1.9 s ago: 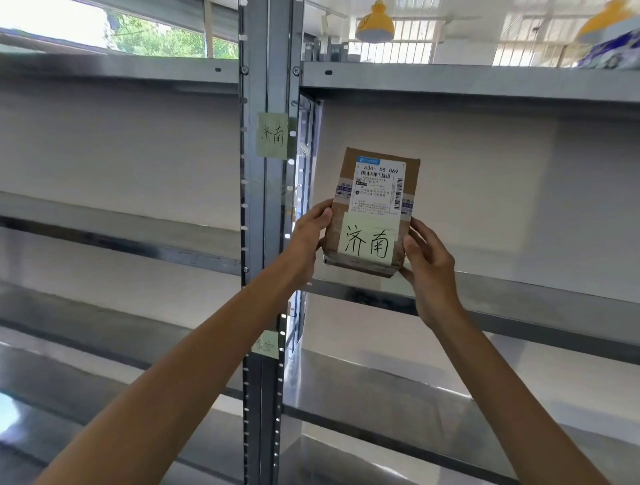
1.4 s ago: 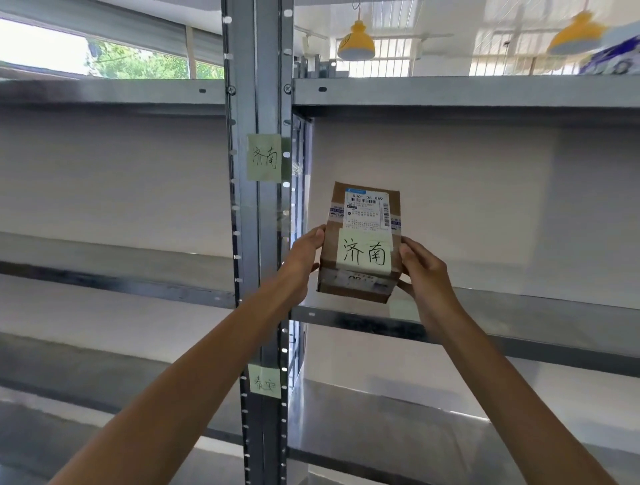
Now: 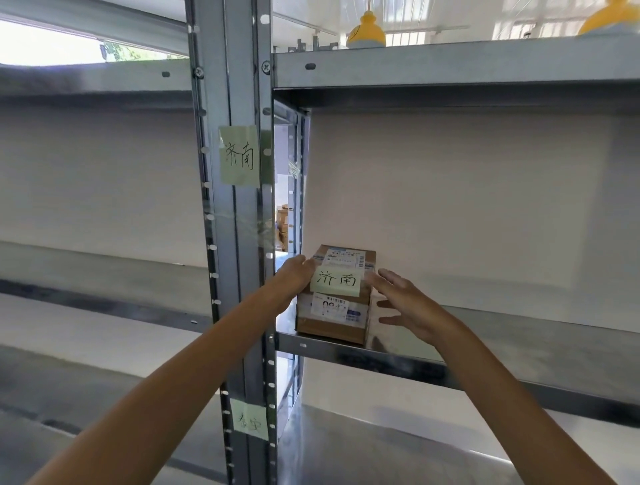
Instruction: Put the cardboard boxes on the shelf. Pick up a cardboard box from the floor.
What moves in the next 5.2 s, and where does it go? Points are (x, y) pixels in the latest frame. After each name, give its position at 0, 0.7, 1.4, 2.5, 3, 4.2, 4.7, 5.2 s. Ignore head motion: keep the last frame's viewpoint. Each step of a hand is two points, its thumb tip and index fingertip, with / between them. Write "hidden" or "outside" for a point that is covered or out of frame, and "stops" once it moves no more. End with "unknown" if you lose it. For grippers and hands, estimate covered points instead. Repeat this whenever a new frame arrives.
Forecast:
left hand: (317, 257)/(317, 264) (325, 282)/(314, 235) (343, 319)/(328, 268) outside outside unknown
right hand: (365, 273)/(372, 269) (358, 275)/(370, 239) (391, 324)/(395, 281) outside outside unknown

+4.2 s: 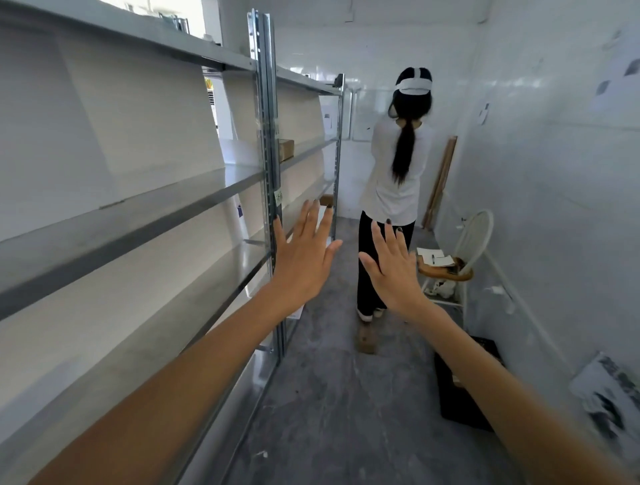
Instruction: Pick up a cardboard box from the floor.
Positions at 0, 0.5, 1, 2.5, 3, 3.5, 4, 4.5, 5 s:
left hand: (338, 237)/(328, 203) (383, 235)/(365, 205) (379, 221)/(360, 192) (425, 207)/(409, 188) (406, 193)/(391, 177) (393, 200)/(381, 186) (396, 200)/(384, 189) (393, 204)/(382, 194) (382, 198)/(373, 190)
right hand: (361, 251)/(375, 221) (412, 244)/(427, 221) (414, 226)/(430, 206) (443, 214)/(452, 201) (420, 199)/(431, 189) (404, 205)/(413, 198) (406, 203)/(412, 197) (406, 205)/(411, 200) (392, 202)/(396, 199)

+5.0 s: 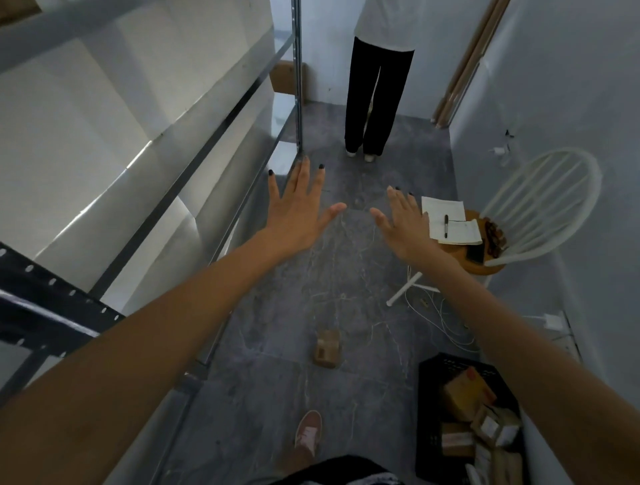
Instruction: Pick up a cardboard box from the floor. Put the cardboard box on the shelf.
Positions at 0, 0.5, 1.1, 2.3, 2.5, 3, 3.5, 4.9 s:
cardboard box labeled 泰安: (328, 348) (328, 348) (328, 348) (328, 338) (327, 322) (327, 269) (329, 154) outside
left hand: (341, 204)/(319, 163) (344, 213)/(326, 194) (332, 258)/(318, 250) (322, 334)/(324, 332) (320, 324)/(322, 322) (316, 263)/(314, 260) (306, 151)/(315, 139) outside
right hand: (373, 208)/(391, 187) (370, 220)/(381, 212) (359, 257)/(362, 263) (338, 333)/(333, 332) (340, 316)/(334, 310) (344, 265)/(341, 255) (354, 146)/(345, 130) outside

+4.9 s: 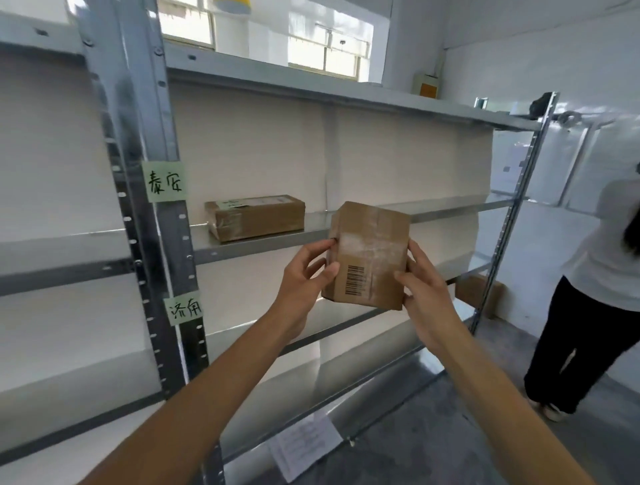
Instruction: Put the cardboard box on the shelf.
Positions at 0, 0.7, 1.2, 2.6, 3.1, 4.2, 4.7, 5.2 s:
cardboard box labeled 泰安: (368, 256) (59, 281) outside outside outside outside outside outside
left hand: (336, 263)/(335, 243) (8, 313)/outside outside outside outside unknown
right hand: (394, 267)/(400, 233) (112, 276)/(135, 229) outside outside outside outside outside outside

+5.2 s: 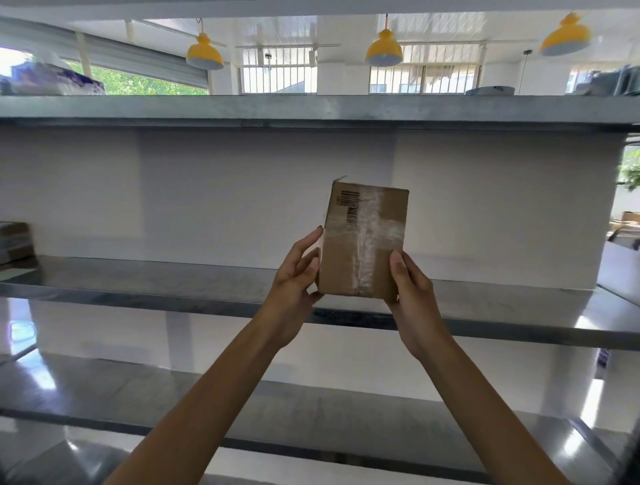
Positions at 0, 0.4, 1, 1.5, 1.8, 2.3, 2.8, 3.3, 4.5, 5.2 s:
cardboard box labeled 泰安: (363, 240) (355, 238) (347, 253) (355, 269) (357, 265) (355, 246) (355, 255) (375, 251) (315, 259) (138, 274)
left hand: (321, 255)/(322, 228) (334, 267)/(321, 236) (345, 268)/(316, 250) (344, 280)/(328, 267) (344, 274)/(330, 266) (346, 255)/(331, 255) (353, 264)/(327, 216) (323, 253)/(328, 240) (263, 274)/(261, 263) (82, 297)/(81, 271)
right hand: (392, 252)/(382, 241) (400, 245)/(394, 243) (388, 266)/(385, 257) (395, 271)/(379, 261) (399, 268)/(378, 260) (386, 279)/(386, 258) (393, 277)/(399, 253) (435, 240)/(405, 235) (342, 251)/(342, 236) (163, 257)/(171, 249)

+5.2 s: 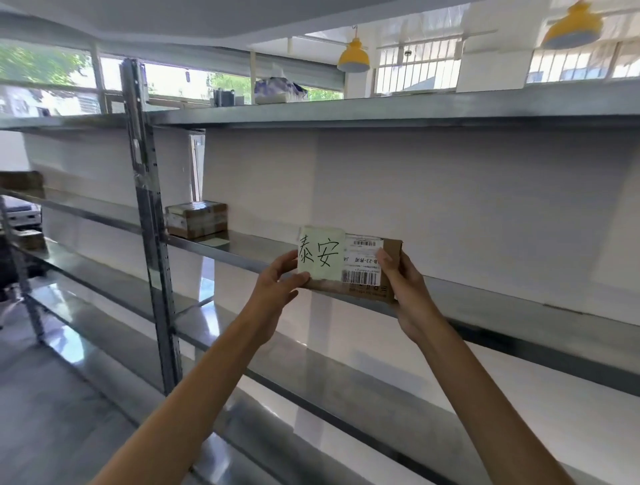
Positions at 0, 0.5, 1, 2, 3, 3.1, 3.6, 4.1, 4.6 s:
cardboard box labeled 泰安: (349, 264) (248, 262) (202, 252) (195, 214) (165, 227) (166, 227) (177, 227) (173, 225) (163, 239)
left hand: (308, 276)/(304, 253) (217, 274)/(215, 253) (173, 268)/(167, 244) (168, 225)/(170, 210) (143, 243)/(146, 225) (145, 240)/(149, 224) (159, 234)/(158, 223) (155, 233)/(155, 220) (145, 247)/(149, 233)
right hand: (378, 253)/(375, 244) (270, 250)/(276, 244) (226, 241)/(229, 239) (222, 205)/(224, 210) (187, 220)/(191, 227) (188, 220)/(192, 227) (198, 221)/(201, 228) (195, 219)/(195, 224) (179, 235)/(185, 240)

